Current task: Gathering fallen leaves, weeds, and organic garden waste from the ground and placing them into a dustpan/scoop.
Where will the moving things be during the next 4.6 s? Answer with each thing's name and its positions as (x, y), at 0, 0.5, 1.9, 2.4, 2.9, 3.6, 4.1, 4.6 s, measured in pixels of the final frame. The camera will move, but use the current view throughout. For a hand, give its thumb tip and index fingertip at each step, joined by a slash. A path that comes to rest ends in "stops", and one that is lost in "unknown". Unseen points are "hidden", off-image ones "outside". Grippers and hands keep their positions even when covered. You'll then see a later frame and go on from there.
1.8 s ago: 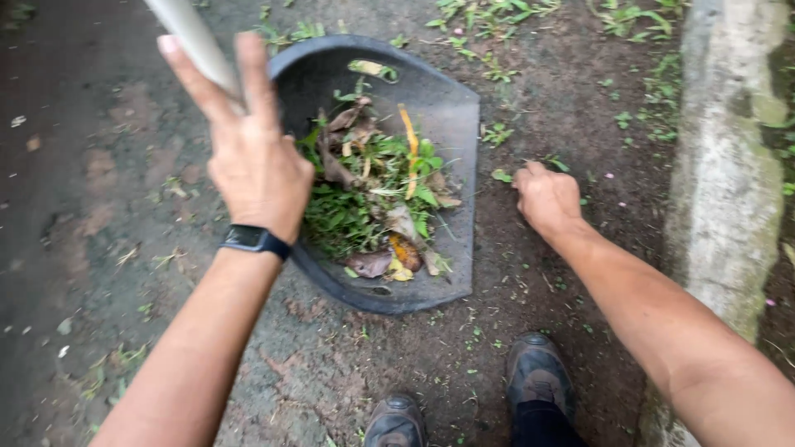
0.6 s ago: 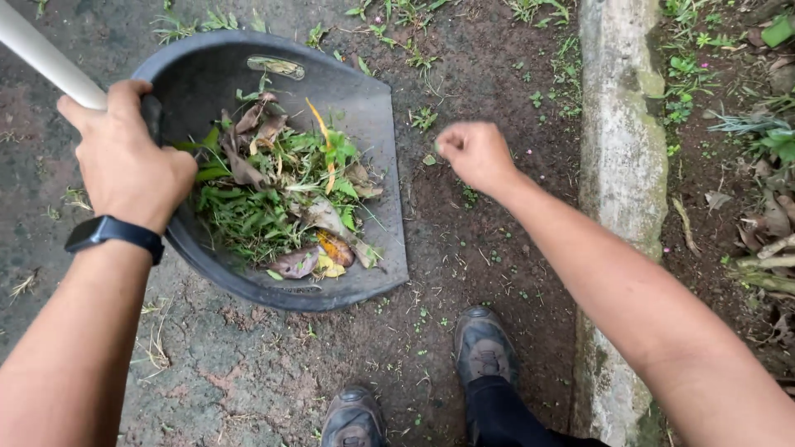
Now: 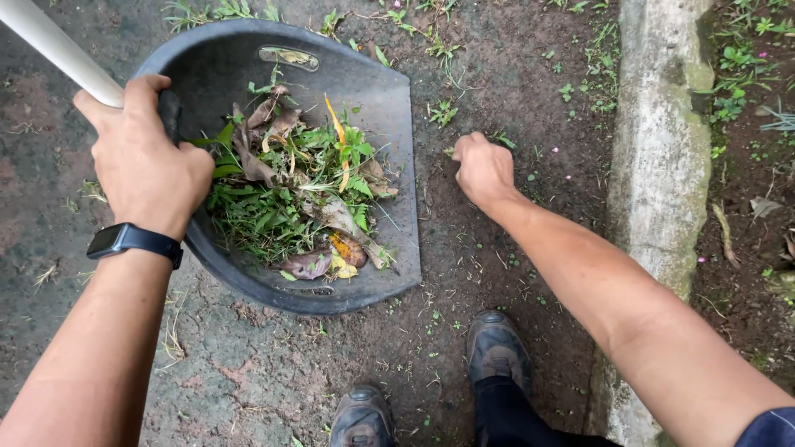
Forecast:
dark grey dustpan with white handle: (288, 168) (292, 176) (296, 171) (291, 178) (295, 178) (308, 185) (314, 201) (324, 186)
left hand: (174, 150)/(159, 85) (162, 146)/(149, 84) (162, 153)/(154, 99) (170, 158)/(161, 108) (172, 161)/(164, 99) (194, 161)/(185, 112) (222, 184)/(197, 137) (202, 150)/(185, 81)
right hand: (464, 164)/(458, 159) (419, 185)/(419, 171) (487, 182)/(483, 168) (496, 203)/(491, 198) (474, 186)/(470, 183) (503, 219)/(500, 211) outside (429, 247)/(417, 238)

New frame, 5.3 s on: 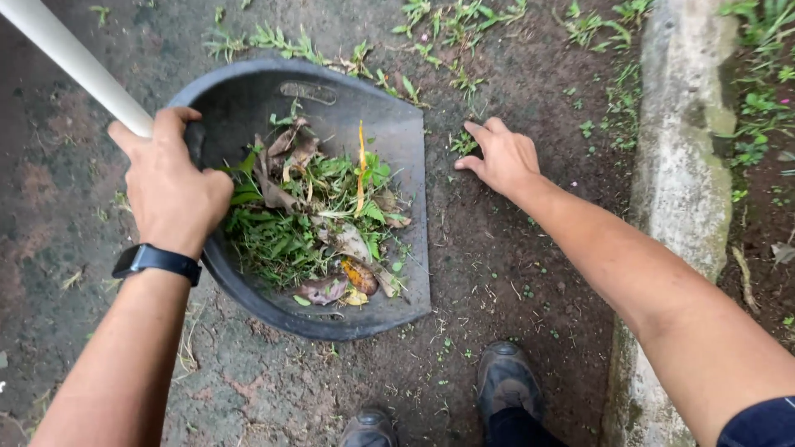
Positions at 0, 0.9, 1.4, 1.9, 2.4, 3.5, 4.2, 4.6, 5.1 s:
dark grey dustpan with white handle: (306, 201) (306, 211) (484, 213) (509, 177) (515, 175) (518, 175) (527, 174) (506, 185) (491, 161)
small green weed tuft: (463, 143) (499, 145) hidden hidden hidden hidden hidden hidden hidden
left hand: (198, 176)/(186, 117) (227, 177)/(217, 125) (399, 161)/(409, 106) (402, 144)/(399, 90) (437, 128)/(443, 75) (445, 131)/(452, 76) (454, 126)/(462, 75) (420, 135)/(422, 80) (414, 124)/(423, 68)
right hand: (459, 165)/(468, 128) (497, 142)/(494, 142) (555, 218)/(562, 193) (753, 264)/(759, 259) (732, 227)/(736, 211) (748, 212)/(756, 200) (763, 198)/(758, 197) (601, 194)/(605, 168) (608, 183)/(611, 163)

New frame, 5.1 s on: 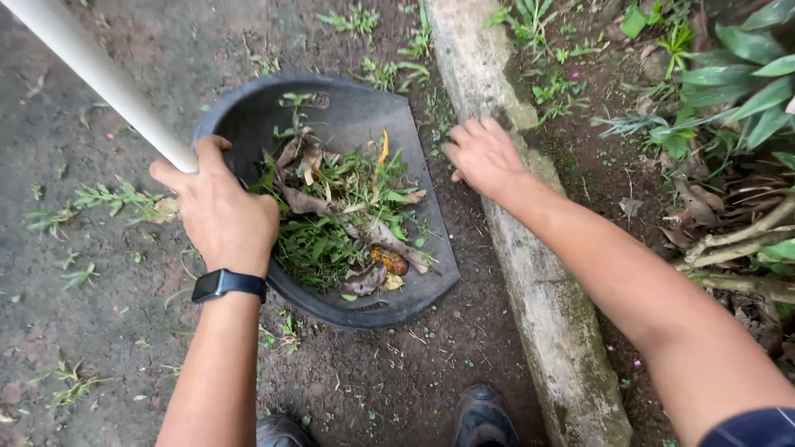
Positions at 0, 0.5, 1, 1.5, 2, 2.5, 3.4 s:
left hand: (239, 199)/(219, 145) (232, 198)/(209, 145) (224, 205)/(201, 151) (231, 198)/(210, 147) (224, 198)/(202, 144) (239, 188)/(221, 137) (239, 196)/(216, 145)
right hand: (459, 170)/(455, 151) (462, 152)/(467, 154) (433, 168)/(434, 165) (449, 124)/(451, 127) (425, 199)/(417, 200) (433, 126)/(437, 116) (459, 137)/(463, 143)

